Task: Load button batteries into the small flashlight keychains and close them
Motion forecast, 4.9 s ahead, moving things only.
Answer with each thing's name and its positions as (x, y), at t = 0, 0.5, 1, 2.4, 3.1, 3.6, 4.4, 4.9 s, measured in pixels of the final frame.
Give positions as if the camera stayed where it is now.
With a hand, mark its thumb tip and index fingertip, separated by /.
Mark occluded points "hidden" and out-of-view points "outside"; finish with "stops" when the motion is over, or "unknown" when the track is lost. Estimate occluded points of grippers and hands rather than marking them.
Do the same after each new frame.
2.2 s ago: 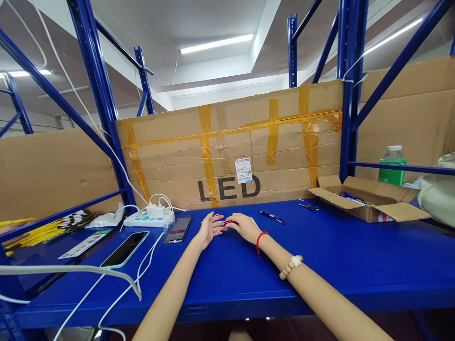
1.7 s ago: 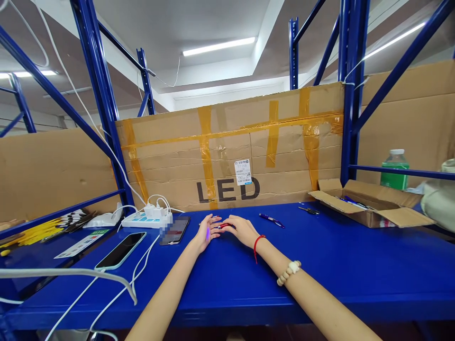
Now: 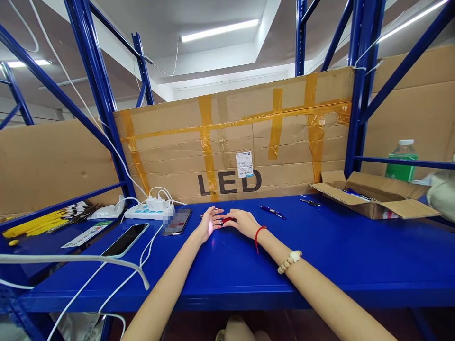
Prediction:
red flashlight keychain: (228, 220) (228, 219) (229, 218) (228, 218) (228, 218) (232, 220) (238, 215) (249, 212)
left hand: (216, 206)/(225, 209) (216, 206)/(225, 210) (216, 206)/(225, 210) (217, 206)/(225, 211) (215, 206)/(223, 210) (210, 208)/(215, 210) (218, 213)/(220, 212) (218, 221)/(218, 217)
right hand: (222, 223)/(222, 222) (222, 222)/(220, 219) (223, 219)/(222, 221) (223, 219)/(222, 220) (225, 216)/(225, 222) (228, 219)/(228, 223) (243, 217)/(237, 214) (254, 215)/(249, 217)

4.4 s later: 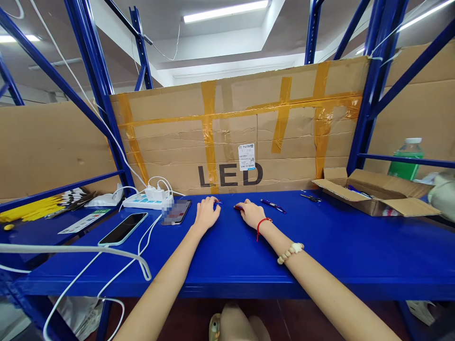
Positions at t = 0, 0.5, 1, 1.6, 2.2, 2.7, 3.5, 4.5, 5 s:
red flashlight keychain: (239, 207) (249, 205) hidden hidden (265, 208) stops
blue flashlight keychain: hidden hidden (216, 206) (215, 208) (224, 212) (225, 209) (228, 207) (231, 212) (232, 210)
left hand: (218, 205)/(220, 203) (217, 213)/(218, 208) (213, 212)/(218, 209) (213, 211)/(212, 210) (223, 213)/(221, 212) (227, 210)/(229, 209) (221, 207)/(224, 207) (211, 200)/(214, 201) (213, 199)/(217, 202)
right hand: (243, 210)/(237, 206) (254, 208)/(249, 209) (260, 208)/(257, 209) (264, 206)/(260, 206) (238, 205)/(233, 201) (227, 206)/(225, 215) (225, 208)/(224, 210) (223, 214)/(226, 214) (223, 213)/(226, 213)

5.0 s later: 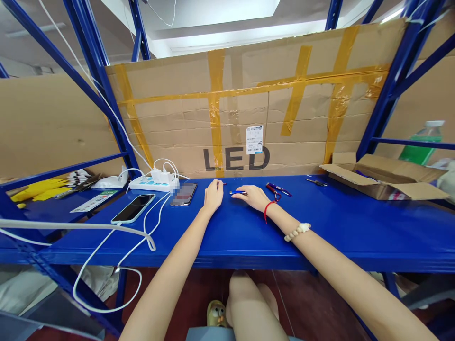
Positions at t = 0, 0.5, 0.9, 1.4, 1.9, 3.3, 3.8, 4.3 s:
blue flashlight keychain: (240, 192) (239, 193) (239, 193) (239, 191) (238, 189) (238, 195) (234, 199) (231, 202)
left hand: (221, 181)/(224, 184) (221, 181)/(226, 185) (220, 180)/(226, 185) (221, 180)/(226, 185) (221, 180)/(226, 186) (224, 181)/(229, 187) (244, 201)/(256, 200) (125, 238)/(126, 217)

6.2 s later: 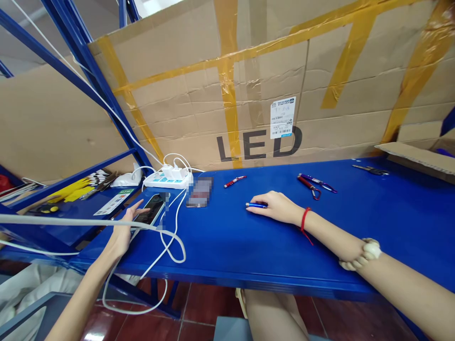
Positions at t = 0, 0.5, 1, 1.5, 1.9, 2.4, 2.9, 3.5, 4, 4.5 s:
blue flashlight keychain: (257, 206) (257, 205) (256, 204) (258, 194) (259, 188) (252, 186) (258, 185) stops

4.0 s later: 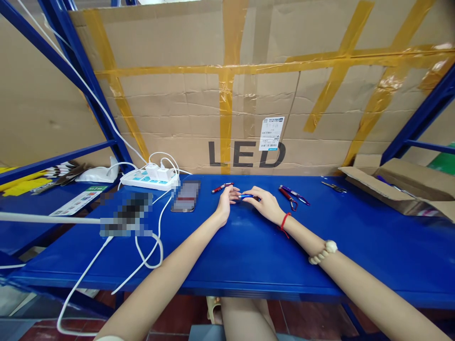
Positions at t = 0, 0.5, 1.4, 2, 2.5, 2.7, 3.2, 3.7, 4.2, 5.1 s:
blue flashlight keychain: (247, 196) (248, 196) (271, 191) (278, 196) stops
red flashlight keychain: (221, 188) (221, 188) (232, 193) (240, 196) (245, 197) (245, 195) (248, 196) (247, 200) stops
left hand: (230, 185)/(240, 191) (230, 184)/(240, 191) (228, 197)/(234, 199) (245, 197)/(247, 195) (241, 190)/(241, 190) (240, 189)/(240, 189) (241, 190)/(242, 190) (229, 187)/(235, 188) (228, 185)/(238, 189) (232, 184)/(240, 190)
right hand: (243, 198)/(241, 196) (243, 198)/(240, 197) (275, 195)/(270, 198) (243, 196)/(237, 198) (244, 197)/(238, 196) (245, 195)/(240, 196) (244, 195)/(245, 204) (241, 199)/(245, 207) (241, 200)/(244, 207) (240, 201)/(243, 204)

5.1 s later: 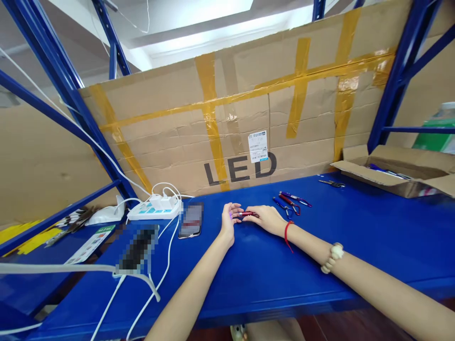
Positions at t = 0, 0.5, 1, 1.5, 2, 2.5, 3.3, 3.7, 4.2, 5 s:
left hand: (231, 202)/(240, 206) (230, 203)/(239, 206) (231, 204)/(240, 207) (231, 204)/(240, 207) (232, 204)/(241, 207) (232, 205)/(241, 207) (233, 205)/(242, 207) (233, 204)/(241, 207) (238, 210)/(242, 208) (240, 217)/(242, 208)

